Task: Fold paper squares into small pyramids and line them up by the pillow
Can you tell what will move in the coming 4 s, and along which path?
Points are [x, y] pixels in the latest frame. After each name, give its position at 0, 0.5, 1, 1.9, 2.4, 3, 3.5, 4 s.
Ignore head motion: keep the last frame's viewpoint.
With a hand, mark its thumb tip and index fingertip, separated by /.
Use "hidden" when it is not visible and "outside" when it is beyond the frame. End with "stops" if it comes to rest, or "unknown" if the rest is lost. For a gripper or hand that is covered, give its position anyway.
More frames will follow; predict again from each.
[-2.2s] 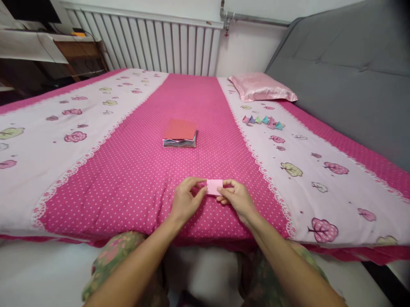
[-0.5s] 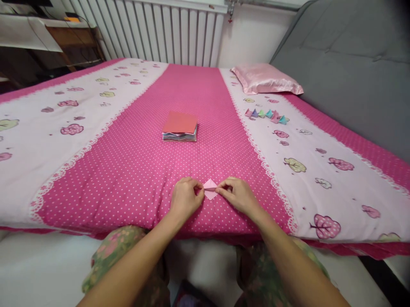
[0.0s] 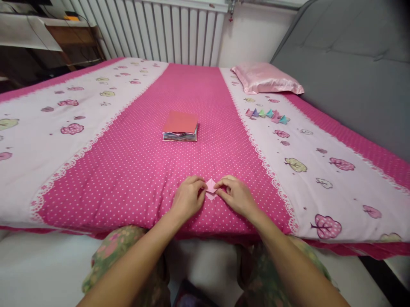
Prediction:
left hand: [203, 190]/[208, 190] [202, 192]/[207, 191] [201, 187]/[200, 191] [198, 187]/[197, 192] [200, 186]/[200, 190] [202, 188]/[200, 190] [203, 187]/[205, 185] [213, 186]/[215, 187]

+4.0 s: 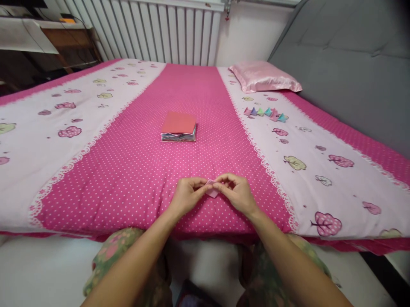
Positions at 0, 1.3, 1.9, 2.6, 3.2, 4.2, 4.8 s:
pink folded paper square: [212, 189] [213, 187] [214, 190] [215, 193] [217, 189] [211, 180] [214, 185]
left hand: [213, 186]/[214, 188] [210, 182]/[216, 184] [211, 185]/[213, 194] [219, 193]/[217, 191] [213, 198]/[216, 178] [215, 187]/[212, 188] [217, 189]/[215, 195]
right hand: [214, 184]/[214, 184] [218, 182]/[219, 187] [213, 187]/[217, 192] [214, 188]/[218, 193] [218, 185]/[223, 188] [218, 187]/[214, 176] [214, 189]/[212, 186]

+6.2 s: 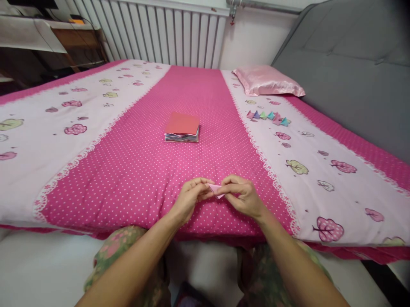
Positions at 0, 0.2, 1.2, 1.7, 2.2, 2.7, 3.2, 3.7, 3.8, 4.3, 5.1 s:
left hand: [212, 186]/[214, 185] [216, 188]/[215, 186] [215, 188]/[217, 183] [216, 189]/[218, 185] [217, 191]/[219, 188] [215, 188]/[217, 185] [215, 188]/[217, 186] [216, 189]/[218, 187] [216, 190]/[218, 187] [214, 189]/[217, 187] [218, 192]/[220, 193]
right hand: [226, 191]/[215, 194] [226, 193]/[214, 197] [219, 187]/[220, 180] [220, 187]/[221, 184] [219, 188]/[220, 187] [224, 186]/[224, 182] [226, 187]/[223, 182] [228, 184]/[224, 186] [227, 185]/[224, 187] [226, 188]/[222, 184] [222, 191]/[219, 190]

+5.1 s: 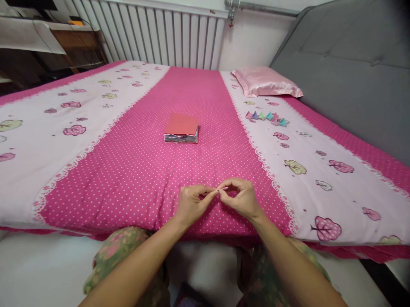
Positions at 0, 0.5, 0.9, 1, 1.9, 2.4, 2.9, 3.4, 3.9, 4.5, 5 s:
pink folded paper square: [218, 189] [221, 187] [220, 188] [217, 190] [215, 191] [222, 183] [216, 186] [212, 183] [213, 186] [217, 183] [214, 183]
left hand: [217, 192]/[219, 193] [214, 190]/[216, 190] [215, 192]/[217, 192] [215, 192]/[217, 192] [209, 190]/[213, 189] [198, 184]/[202, 182] [218, 194]/[218, 184] [205, 186]/[209, 182] [207, 186]/[211, 177] [213, 189]/[216, 185] [211, 188]/[214, 179]
right hand: [221, 191]/[218, 190] [228, 185]/[227, 183] [220, 191]/[216, 186] [219, 190]/[215, 190] [222, 191]/[221, 191] [230, 186]/[231, 186] [223, 189]/[225, 185] [221, 181]/[216, 183] [218, 186]/[219, 182] [219, 187]/[217, 177] [219, 187]/[216, 180]

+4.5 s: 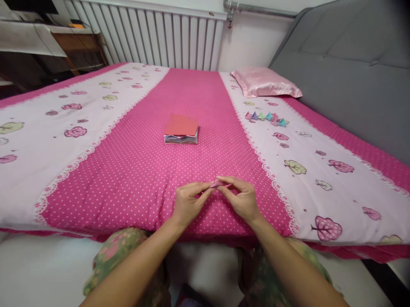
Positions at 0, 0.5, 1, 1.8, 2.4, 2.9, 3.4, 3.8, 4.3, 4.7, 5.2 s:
pink folded paper square: [217, 183] [214, 183] [213, 189] [211, 185] [214, 188] [219, 190] [220, 191] [214, 188] [214, 184] [215, 188] [215, 194]
left hand: [213, 190]/[216, 185] [211, 188]/[214, 180] [214, 188]/[213, 190] [208, 180]/[206, 183] [210, 183]/[210, 186] [213, 186]/[213, 188] [226, 201]/[225, 188] [218, 189]/[221, 183] [219, 193]/[214, 183] [221, 195]/[215, 190] [223, 195]/[218, 205]
right hand: [219, 188]/[217, 178] [219, 187]/[216, 180] [217, 189]/[213, 188] [215, 197]/[211, 179] [219, 191]/[214, 178] [217, 190]/[211, 181] [220, 190]/[213, 186] [218, 191]/[208, 181] [217, 187]/[215, 171] [216, 190]/[215, 189] [214, 191]/[214, 194]

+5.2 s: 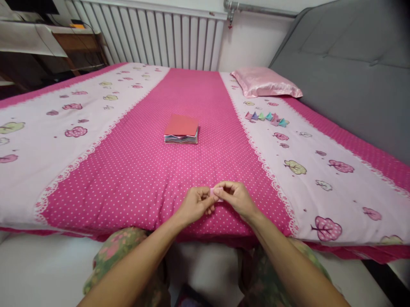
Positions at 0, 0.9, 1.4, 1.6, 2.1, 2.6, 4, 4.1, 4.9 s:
pink folded paper square: [215, 194] [216, 192] [212, 185] [213, 186] [214, 188] [214, 189] [214, 193] stops
left hand: [223, 195]/[217, 205] [222, 195]/[218, 202] [218, 189]/[216, 195] [213, 188]/[211, 184] [213, 190]/[213, 188] [214, 191]/[215, 191] stops

